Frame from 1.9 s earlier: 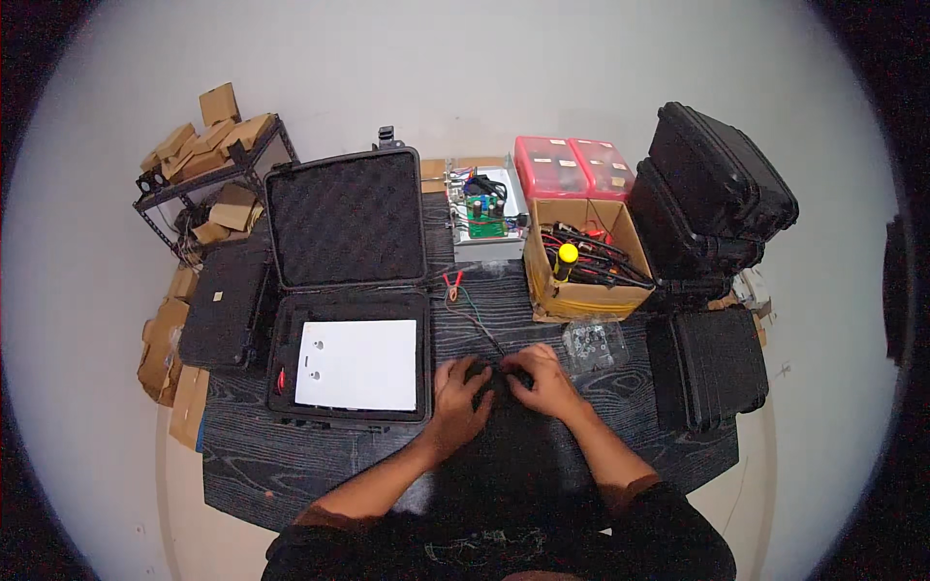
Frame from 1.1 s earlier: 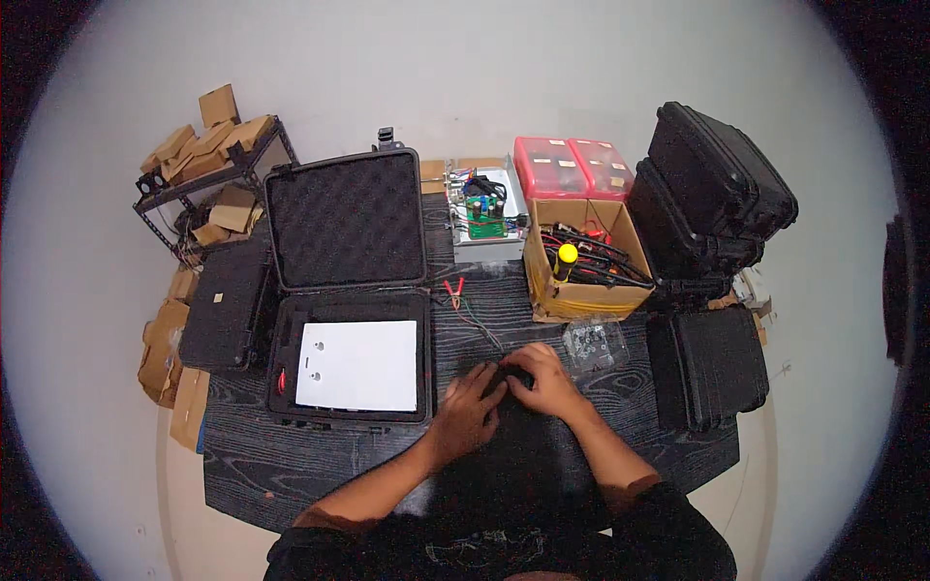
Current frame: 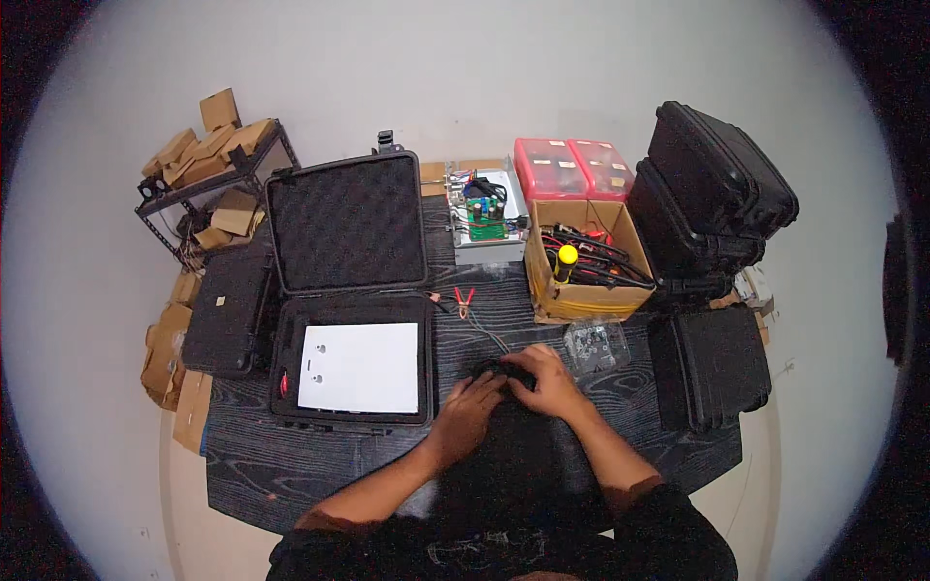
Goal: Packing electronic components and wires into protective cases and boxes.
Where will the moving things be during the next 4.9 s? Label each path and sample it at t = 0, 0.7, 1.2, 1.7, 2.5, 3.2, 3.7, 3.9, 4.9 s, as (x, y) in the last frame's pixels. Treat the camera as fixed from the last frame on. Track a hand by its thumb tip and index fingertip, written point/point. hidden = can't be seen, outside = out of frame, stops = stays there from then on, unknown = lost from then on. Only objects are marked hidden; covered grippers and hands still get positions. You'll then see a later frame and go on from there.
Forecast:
black cable with alligator clips: (504, 367) (500, 369) (496, 370) (499, 369) (498, 370) (497, 373) (498, 374) (504, 370) (305, 297)
left hand: (483, 412)/(499, 393) (487, 408)/(496, 386) (498, 404)/(496, 379) (491, 408)/(496, 378) (487, 405)/(495, 385) (484, 391)/(490, 373) (479, 384)/(483, 372) (485, 380)/(490, 367) (285, 308)/(291, 294)
right hand: (513, 382)/(508, 356) (515, 381)/(510, 358) (514, 387)/(502, 368) (517, 386)/(505, 358) (511, 396)/(504, 362) (512, 381)/(507, 360) (513, 382)/(506, 360) (517, 379)/(513, 356) (320, 308)/(320, 288)

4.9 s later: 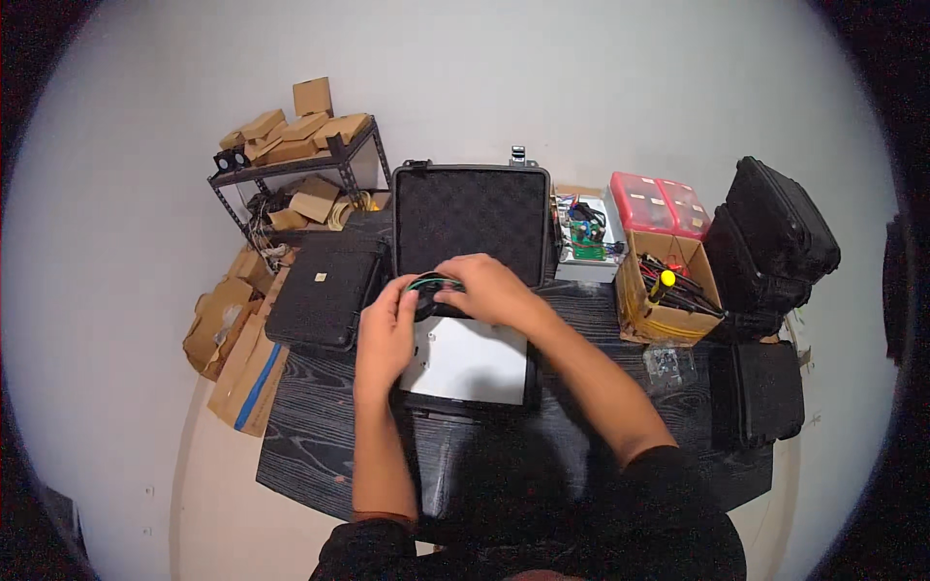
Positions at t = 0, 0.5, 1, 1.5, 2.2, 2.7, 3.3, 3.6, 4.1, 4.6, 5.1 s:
black cable with alligator clips: (429, 285) (397, 293) (399, 291) (404, 295) (432, 298) (438, 304) (441, 305) (442, 305) (442, 303) (440, 299) (435, 299)
left hand: (413, 291)/(417, 279) (385, 293)/(382, 287) (390, 289)/(387, 284) (389, 306)/(384, 295) (409, 314)/(410, 293) (428, 318)/(419, 311) (421, 316)/(425, 306) (426, 316)/(428, 305) (419, 313)/(429, 299) (411, 303)/(420, 284) (402, 305)/(402, 293)
right hand: (439, 297)/(439, 279) (402, 304)/(399, 280) (406, 302)/(403, 280) (414, 309)/(406, 286) (481, 317)/(481, 302) (491, 294)/(488, 283) (489, 300)/(492, 293) (498, 302)/(498, 292) (486, 309)/(495, 302) (481, 321)/(488, 310) (472, 298)/(470, 290)

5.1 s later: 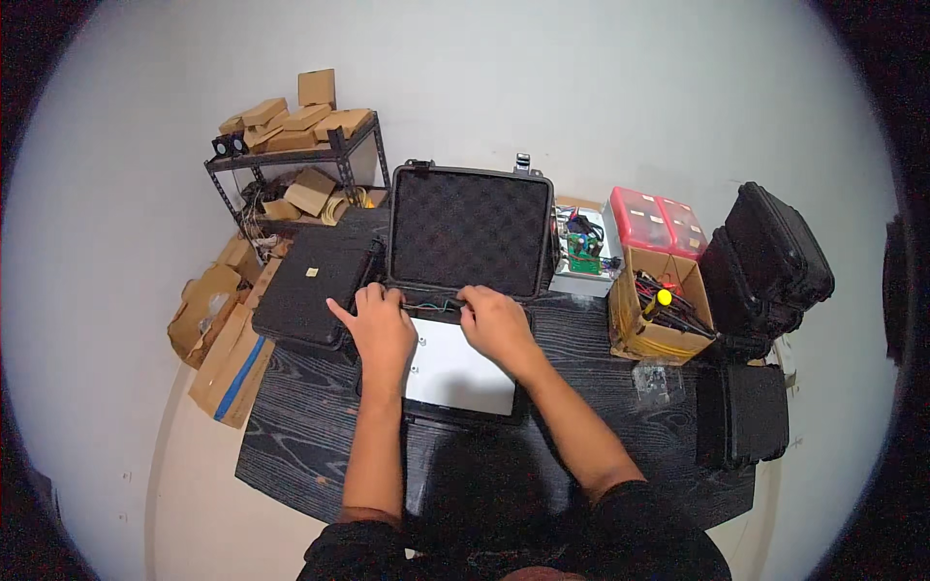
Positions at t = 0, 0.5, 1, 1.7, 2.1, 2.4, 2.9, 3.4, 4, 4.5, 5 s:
left hand: (394, 309)/(395, 297) (407, 303)/(413, 284) (397, 310)/(402, 305) (404, 308)/(407, 298) (412, 313)/(416, 302) (408, 315)/(409, 308) (398, 300)/(398, 294) (395, 308)/(402, 303) (391, 307)/(392, 299) (394, 306)/(392, 296) (399, 306)/(401, 292)
right hand: (466, 307)/(464, 298) (461, 310)/(459, 297) (452, 317)/(443, 300) (446, 319)/(436, 304) (446, 312)/(444, 302) (452, 309)/(455, 297) (450, 313)/(450, 303) (443, 313)/(445, 304) (445, 314)/(439, 301) (451, 311)/(440, 303) (452, 318)/(447, 314)

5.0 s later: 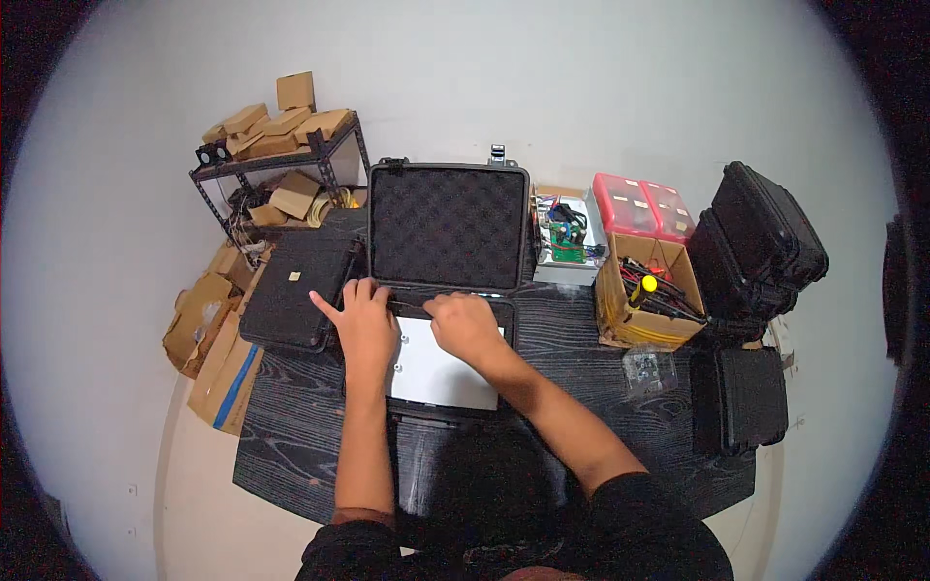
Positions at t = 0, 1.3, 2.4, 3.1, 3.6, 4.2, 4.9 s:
black cable with alligator clips: (405, 308) (369, 299) (382, 300) (392, 299) (394, 302) stops
left hand: (382, 306)/(384, 293) (356, 300)/(348, 288) (370, 311)/(375, 294) (376, 319)/(383, 291) (377, 321)/(387, 288) (376, 321)/(383, 304) (387, 319)/(387, 301)
right hand: (437, 316)/(432, 312) (394, 305)/(395, 302) (399, 308)/(395, 303) (409, 300)/(399, 289) (407, 305)/(402, 297) (408, 310)/(405, 305) (405, 313)/(409, 311)

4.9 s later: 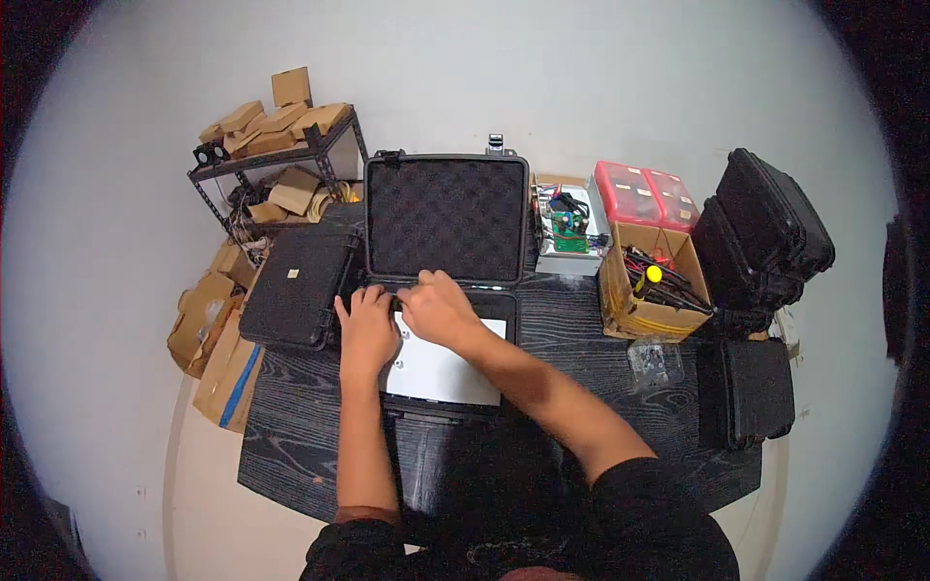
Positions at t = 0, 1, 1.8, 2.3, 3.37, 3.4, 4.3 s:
black cable with alligator clips: (395, 304) (385, 298) (384, 301) (375, 303) stops
left hand: (388, 315)/(387, 297) (365, 299)/(368, 289) (441, 328)/(440, 304) stops
right hand: (406, 309)/(410, 307) (464, 317)/(462, 307) (463, 315)/(460, 301) (681, 278)/(685, 266) (705, 266)/(696, 267) (707, 265)/(697, 266) (708, 280)/(709, 270)

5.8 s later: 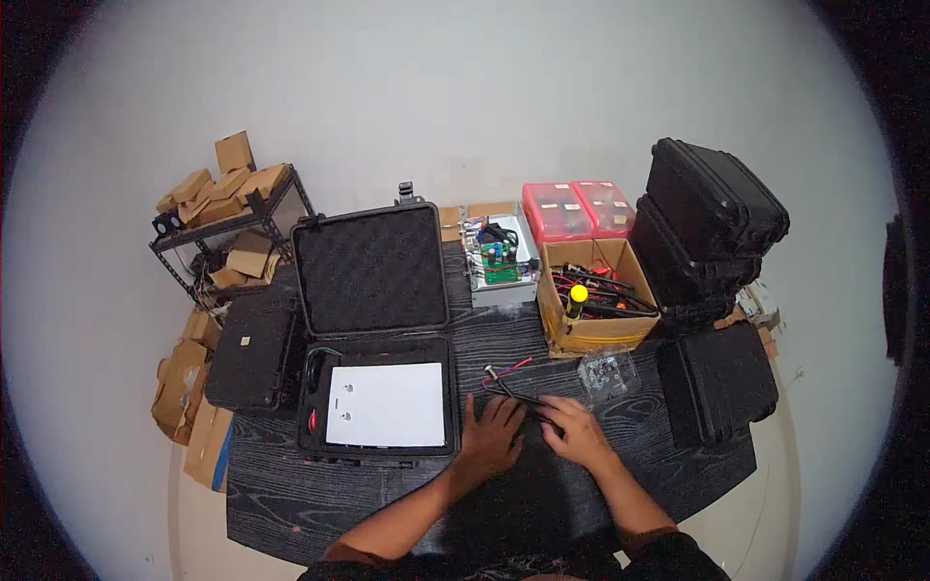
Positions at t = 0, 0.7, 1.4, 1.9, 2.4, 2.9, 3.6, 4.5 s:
black sleeved cable with metal connector and red-blue wires: (523, 399) (537, 426) (535, 425) (533, 409) (533, 411) (535, 412) (534, 429) (509, 382)
left hand: (520, 439)/(520, 409) (521, 444)/(527, 431) (521, 433)/(519, 422) (515, 442)/(514, 401) (519, 442)/(511, 397) (525, 445)/(526, 411) (523, 453)/(527, 431) (460, 398)/(471, 363)
right hand: (547, 423)/(544, 411) (561, 430)/(556, 418) (558, 431)/(553, 422) (557, 433)/(553, 416) (557, 430)/(553, 417) (550, 435)/(545, 412) (551, 442)/(546, 426) (529, 399)/(523, 383)

